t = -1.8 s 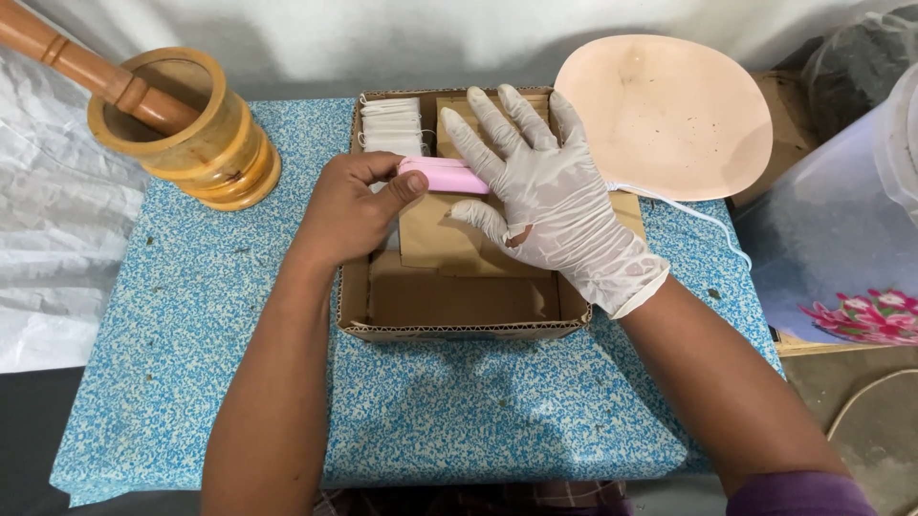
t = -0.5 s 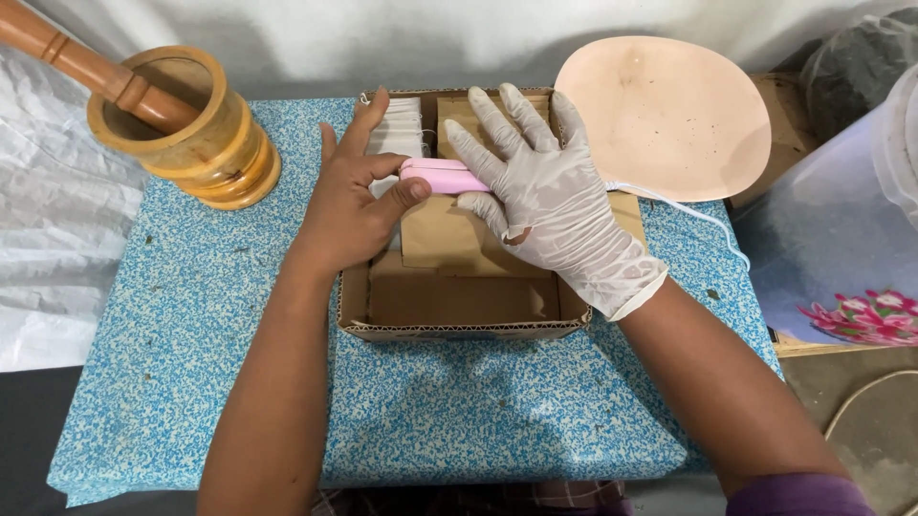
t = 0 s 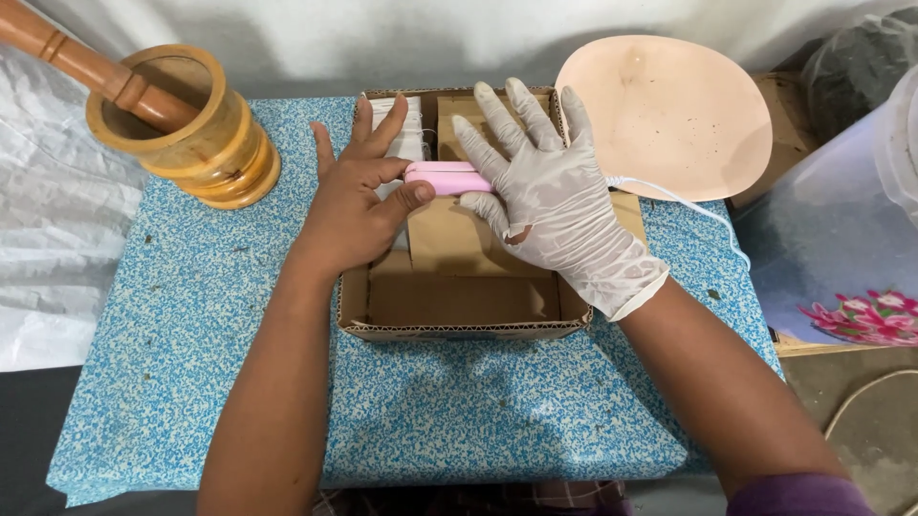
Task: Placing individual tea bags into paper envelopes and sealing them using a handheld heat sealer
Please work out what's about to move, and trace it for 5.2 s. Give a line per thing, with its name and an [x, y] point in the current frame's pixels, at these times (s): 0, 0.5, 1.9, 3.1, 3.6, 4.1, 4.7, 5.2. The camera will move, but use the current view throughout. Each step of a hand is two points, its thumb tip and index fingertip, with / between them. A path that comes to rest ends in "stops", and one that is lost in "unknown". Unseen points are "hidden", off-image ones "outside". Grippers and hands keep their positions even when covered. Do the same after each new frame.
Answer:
pink handheld heat sealer: [470, 178] [472, 178] [486, 171] [730, 230] [741, 276] [731, 267] [730, 253] [724, 253]
brown paper envelope: [456, 234] [457, 234] [463, 228] [461, 213] stops
left hand: [434, 185]/[430, 199] [434, 185]/[427, 204] [449, 210]/[432, 144] [676, 224]/[686, 176] [692, 264]/[708, 232] [685, 258]/[697, 226] [684, 247]/[697, 229] [646, 208]/[653, 183]
right hand: [455, 201]/[454, 121] [453, 202]/[459, 131] [470, 202]/[499, 164] [709, 264]/[730, 190] [716, 312]/[746, 256] [695, 299]/[734, 240] [709, 262]/[723, 227] [675, 227]/[685, 179]

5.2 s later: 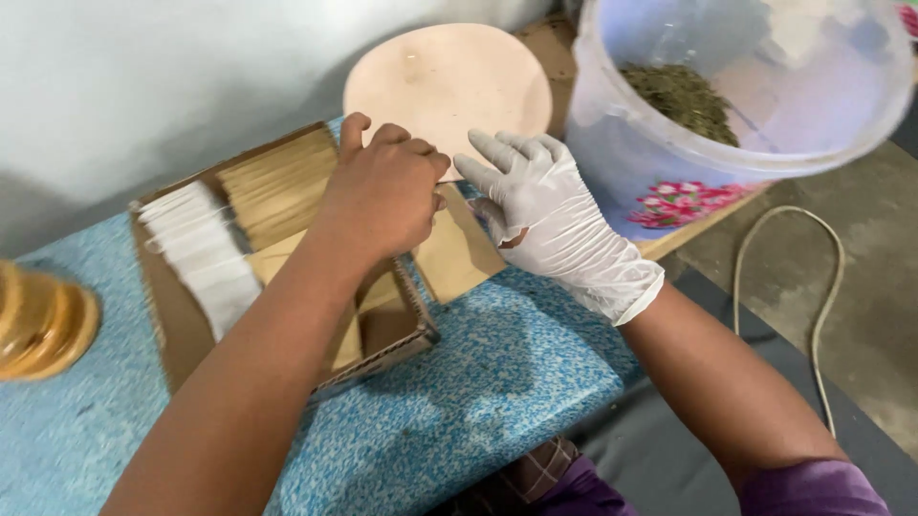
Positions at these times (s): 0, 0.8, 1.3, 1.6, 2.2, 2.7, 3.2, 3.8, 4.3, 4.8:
pink handheld heat sealer: [510, 211] [476, 217] stops
brown paper envelope: [284, 265] [323, 302] [312, 277] [332, 279] [317, 268] [319, 272] [345, 289] [322, 271] [330, 276] [358, 284]
left hand: [439, 201]/[440, 175] [286, 323]/[236, 289] [264, 290]/[251, 285] [295, 327]/[281, 293] [261, 295]/[241, 268] [266, 295]/[218, 255] [305, 334]/[262, 245] [268, 308]/[224, 259] [247, 302]/[213, 258] [200, 326]/[170, 282]
right hand: [473, 206]/[455, 163] [311, 275]/[275, 227] [317, 275]/[309, 250] [358, 290]/[363, 273] [352, 267]/[342, 232] [340, 263]/[332, 223] [369, 289]/[324, 216] [347, 265]/[326, 215] [335, 274]/[323, 220] [237, 287]/[230, 277]

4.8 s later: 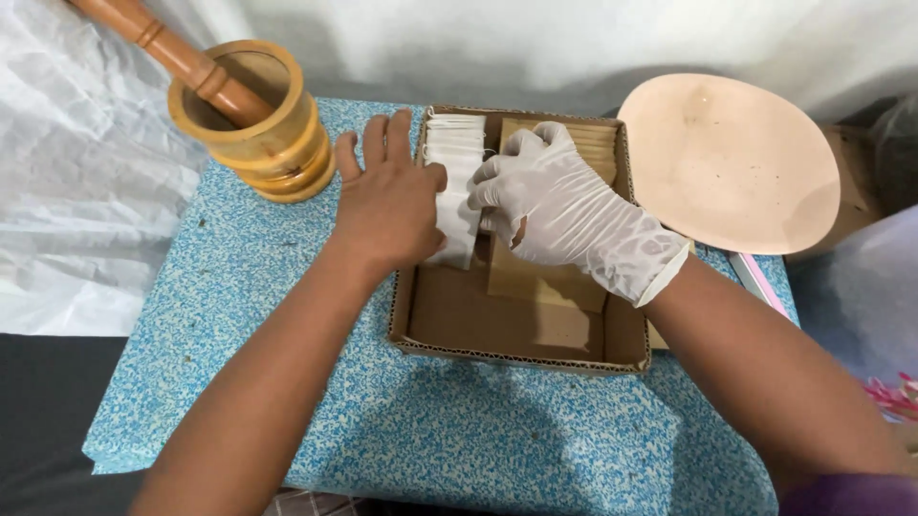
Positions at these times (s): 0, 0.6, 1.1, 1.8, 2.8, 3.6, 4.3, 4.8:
pink handheld heat sealer: [759, 284] [759, 284] [759, 284] [759, 284] [759, 284] [759, 284] [775, 307] [783, 319]
white tea bag: [455, 232] [457, 235] [457, 229] [470, 191] [545, 272] [550, 266] [558, 256] [558, 256]
left hand: [439, 242]/[437, 192] [456, 177]/[446, 177] [439, 178]/[434, 186] [461, 187]/[469, 131] [527, 240]/[537, 210] [585, 310]/[564, 185] [803, 388]/[800, 264] [823, 419]/[792, 308]
right hand: [483, 228]/[483, 216] [489, 214]/[488, 223] [486, 216]/[481, 216] [500, 179]/[494, 148] [575, 247]/[581, 221] [576, 267]/[569, 202] [774, 310]/[794, 283] [761, 337]/[790, 314]

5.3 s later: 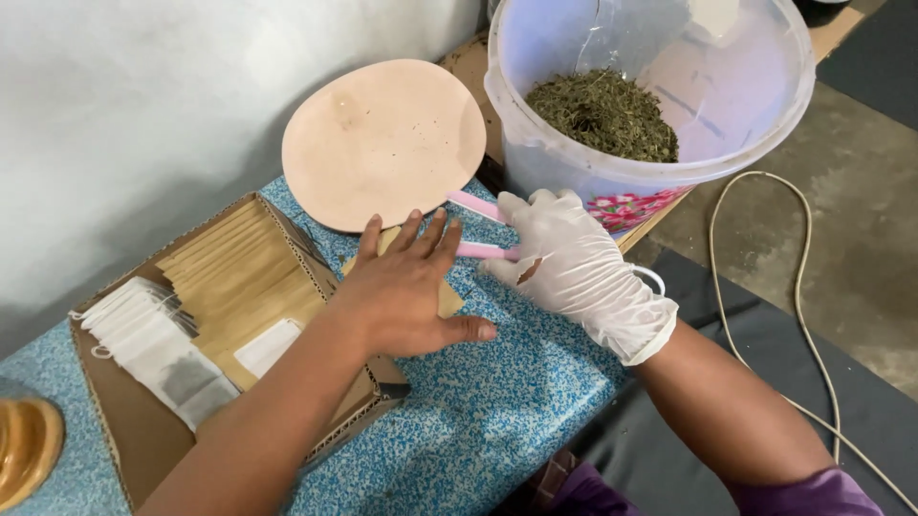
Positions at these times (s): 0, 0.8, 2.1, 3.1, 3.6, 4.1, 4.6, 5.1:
pink handheld heat sealer: [492, 234] [181, 379] [195, 372] [171, 357] [139, 371] [142, 385] [136, 388] [127, 393]
white tea bag: [271, 348] [279, 368] [265, 365] [250, 341] [243, 336] [251, 348] [247, 359] [243, 361]
left hand: [511, 329]/[459, 229] [235, 382]/[217, 364] [218, 362]/[211, 358] [210, 370]/[165, 340] [219, 362]/[215, 368] [218, 365]/[211, 369] [222, 369]/[211, 382] [219, 371]/[210, 380]
right hand: [488, 262]/[507, 215] [296, 318]/[245, 277] [286, 326]/[254, 285] [273, 307]/[247, 280] [262, 316]/[221, 281] [259, 324]/[224, 301] [255, 327]/[223, 307] [253, 332]/[215, 307]

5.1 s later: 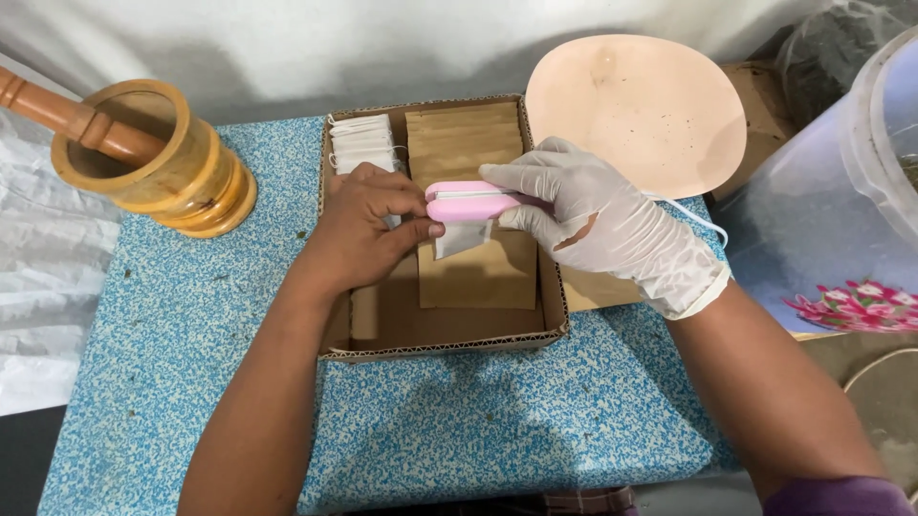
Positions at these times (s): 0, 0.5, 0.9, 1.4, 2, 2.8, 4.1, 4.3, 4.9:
pink handheld heat sealer: [489, 201] [488, 201] [488, 199] [472, 212] [460, 201] [463, 199] stops
white tea bag: [462, 234] [460, 235] [464, 233] [455, 243] [443, 236] stops
left hand: [445, 230]/[430, 233] [442, 225]/[432, 235] [445, 234]/[431, 229] [449, 231]/[437, 213] [425, 214]/[422, 197] [427, 211]/[422, 198] [425, 206]/[420, 186] stops
right hand: [496, 214]/[479, 175] [496, 221]/[475, 171] [496, 214]/[477, 170] [477, 230]/[461, 192] [473, 208]/[456, 150] [473, 221]/[453, 158] [454, 254]/[452, 158] stops

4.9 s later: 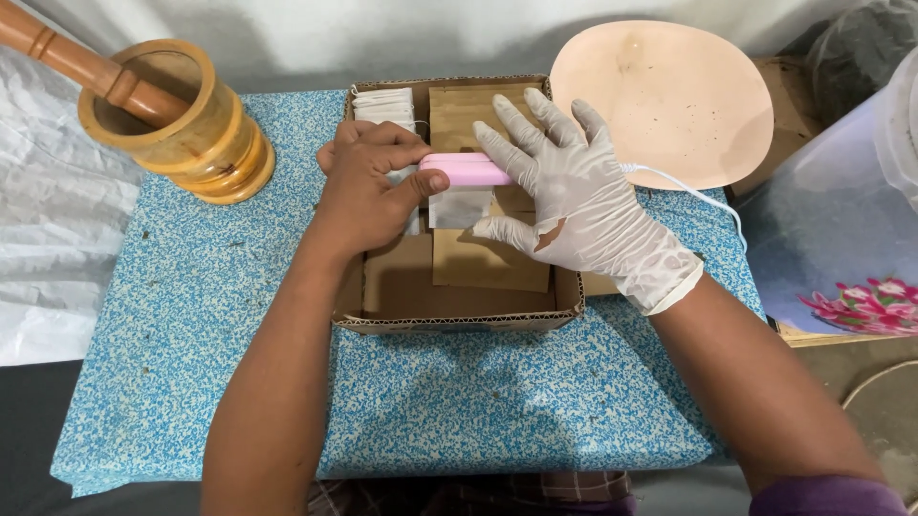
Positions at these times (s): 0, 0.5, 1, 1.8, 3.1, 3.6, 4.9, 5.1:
right hand: [474, 233]/[479, 131] [474, 232]/[477, 131] [474, 234]/[477, 131] [473, 233]/[477, 131] [474, 233]/[477, 131] [475, 233]/[478, 132] [495, 186]/[486, 139] [498, 188]/[495, 152]

